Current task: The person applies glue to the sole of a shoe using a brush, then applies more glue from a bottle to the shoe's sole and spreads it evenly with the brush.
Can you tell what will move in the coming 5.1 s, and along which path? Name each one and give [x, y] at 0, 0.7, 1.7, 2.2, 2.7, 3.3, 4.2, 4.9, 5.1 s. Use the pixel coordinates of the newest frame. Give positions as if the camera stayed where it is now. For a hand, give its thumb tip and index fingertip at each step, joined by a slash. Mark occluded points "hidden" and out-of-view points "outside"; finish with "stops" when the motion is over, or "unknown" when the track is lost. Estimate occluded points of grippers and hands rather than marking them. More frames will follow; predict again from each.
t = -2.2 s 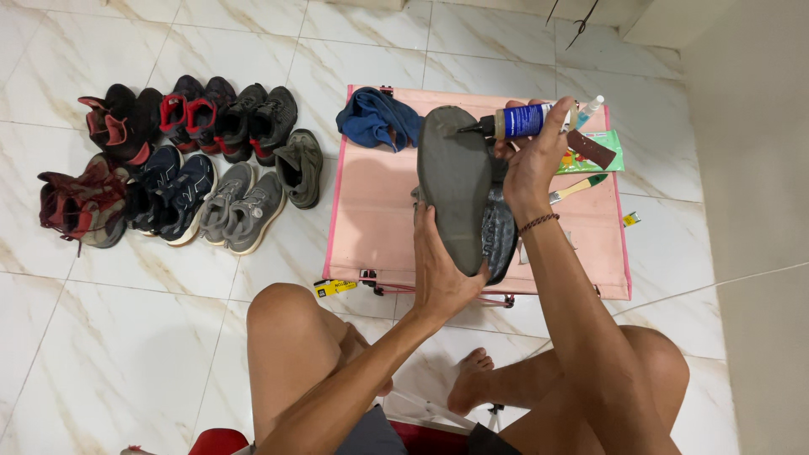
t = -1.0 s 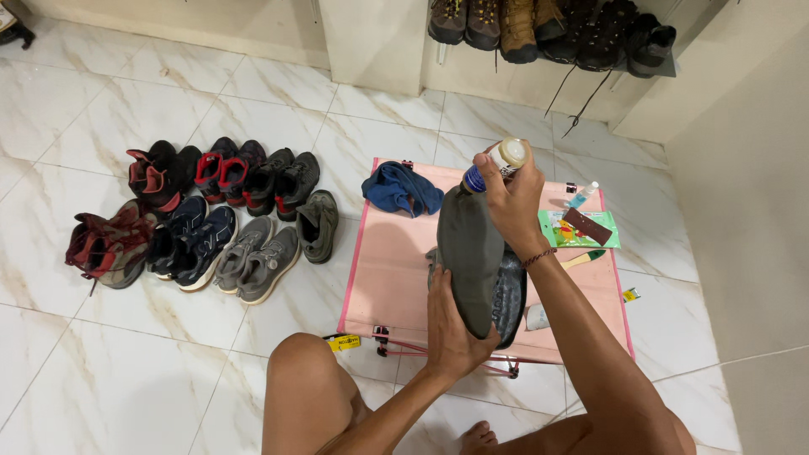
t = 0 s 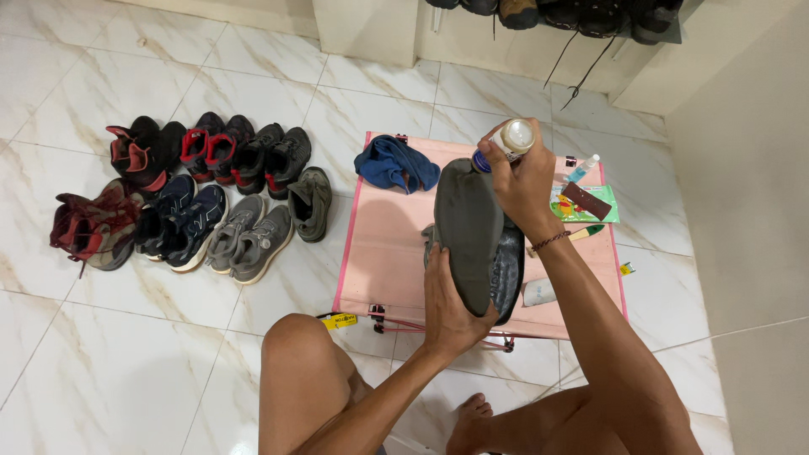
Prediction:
glue bottle with blue label: [503, 144] [481, 145] [498, 156] [495, 164] [515, 175] [491, 192] [491, 220] [513, 232] [505, 240]
right hand: [485, 143]/[501, 148] [463, 144]/[480, 147] [482, 153]/[496, 157] [475, 162]/[492, 165] [500, 170]/[511, 172] [466, 195]/[484, 191] [468, 226]/[484, 215] [492, 235]/[506, 226] [483, 243]/[496, 233]

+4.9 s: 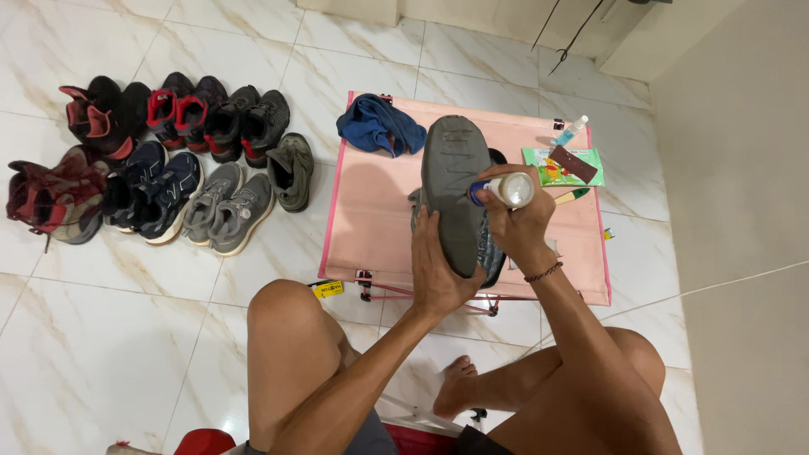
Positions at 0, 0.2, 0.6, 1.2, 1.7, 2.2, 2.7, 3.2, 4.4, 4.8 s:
olive-gray shoe with bare sole: [455, 193] [455, 191] [457, 190] [455, 189] [458, 196] [457, 195] [459, 180] [458, 182] [455, 175] [455, 175]
glue bottle with blue label: [503, 191] [495, 199] [518, 206] [503, 226] [540, 205] [522, 209] [505, 217] [490, 228] [491, 234] [484, 236]
right hand: [482, 194]/[496, 185] [472, 202]/[485, 193] [498, 209]/[509, 198] [483, 232]/[496, 220] [574, 193]/[549, 195] [552, 193]/[528, 201] [492, 219]/[500, 208] [473, 239]/[482, 220] [477, 242]/[487, 226] [466, 247]/[477, 227]

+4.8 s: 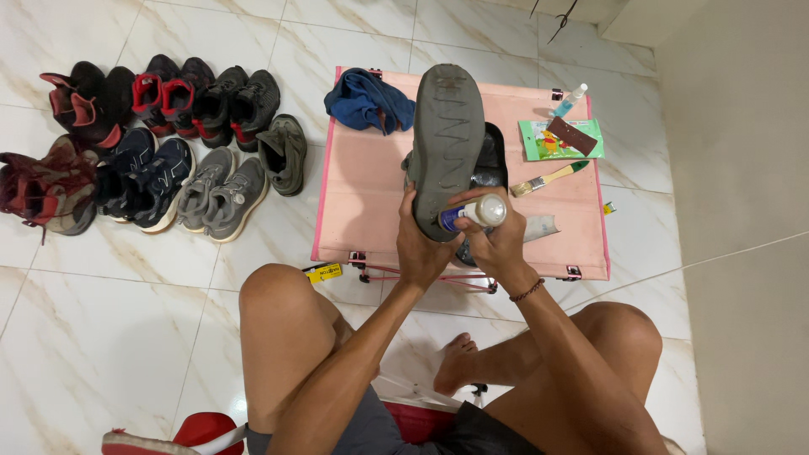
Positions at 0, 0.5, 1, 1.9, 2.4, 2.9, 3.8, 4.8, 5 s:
glue bottle with blue label: [475, 214] [475, 211] [485, 203] [515, 172] [504, 185] [499, 174] [510, 82] [518, 62] [495, 64]
right hand: [457, 225]/[469, 204] [455, 219]/[465, 204] [474, 208]/[475, 197] [507, 169]/[510, 159] [484, 192]/[498, 174] [487, 179]/[494, 162] [516, 68]/[512, 83] [519, 49]/[522, 57] [482, 54]/[492, 59]

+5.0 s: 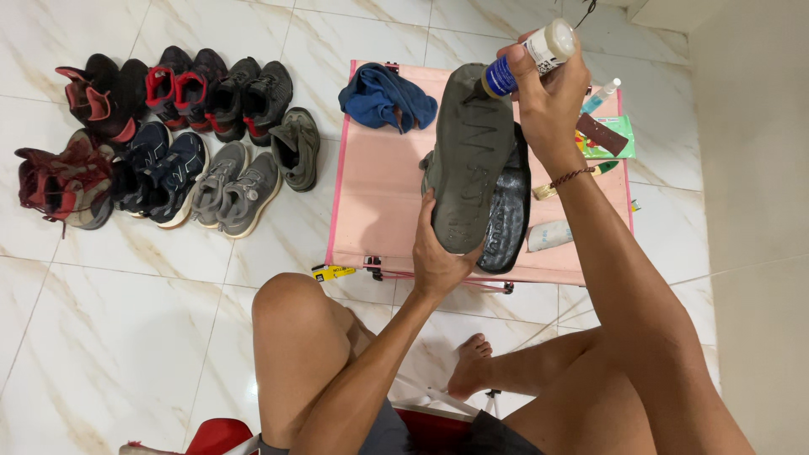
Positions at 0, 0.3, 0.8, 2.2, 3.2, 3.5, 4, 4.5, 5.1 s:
glue bottle with blue label: [527, 61] [544, 62] [563, 64] [528, 86] [546, 100] [524, 107] [536, 123] [512, 137] [506, 159]
right hand: [514, 51]/[524, 54] [524, 57]/[542, 61] [547, 54]/[563, 62] [504, 85]/[524, 90] [524, 96]/[538, 101] [499, 107]/[510, 111] [515, 122]/[531, 117] [482, 143]/[500, 137] [482, 164]/[494, 159]

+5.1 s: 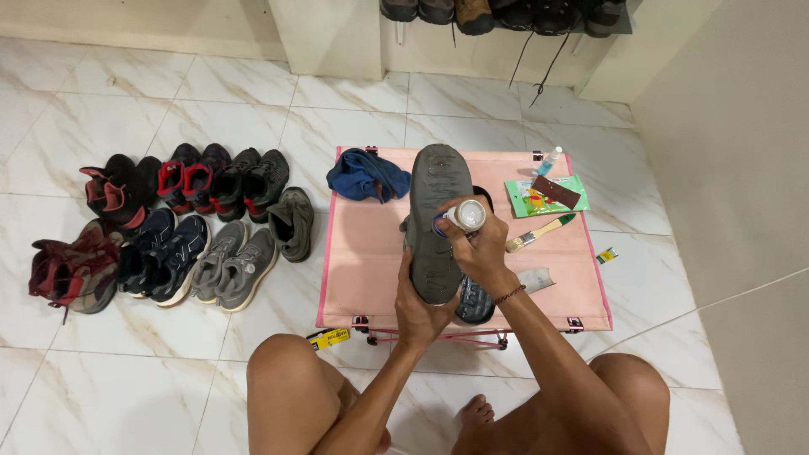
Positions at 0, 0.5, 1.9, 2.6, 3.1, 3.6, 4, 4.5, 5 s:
glue bottle with blue label: [460, 219] [472, 226] [454, 242] [453, 254] [451, 246] [471, 228] [476, 222] [480, 220] [481, 235]
left hand: [461, 297]/[409, 257] [461, 295]/[410, 257] [459, 295]/[414, 259] [455, 296]/[413, 257] [449, 290]/[412, 246] [450, 282]/[408, 240] stops
right hand: [440, 224]/[451, 219] [454, 230]/[464, 226] [437, 247]/[446, 241] [433, 260]/[443, 247] [431, 253]/[441, 242] [458, 232]/[463, 223] [459, 227]/[469, 217] [466, 224]/[472, 216] [464, 242]/[473, 231]

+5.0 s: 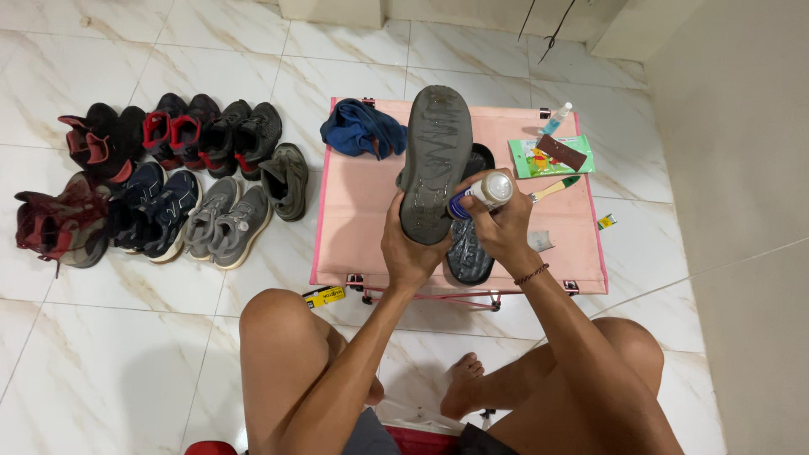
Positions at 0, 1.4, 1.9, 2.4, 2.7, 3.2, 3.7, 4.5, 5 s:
glue bottle with blue label: [483, 195] [478, 199] [471, 213] [465, 214] [482, 196] [495, 175] [502, 161] [505, 109] [490, 68]
right hand: [464, 202]/[474, 190] [454, 205]/[464, 196] [448, 220]/[460, 208] [443, 225]/[456, 212] [461, 201]/[471, 193] [483, 174]/[488, 172] [488, 159]/[495, 154] [492, 106]/[503, 105] [470, 64]/[493, 75]

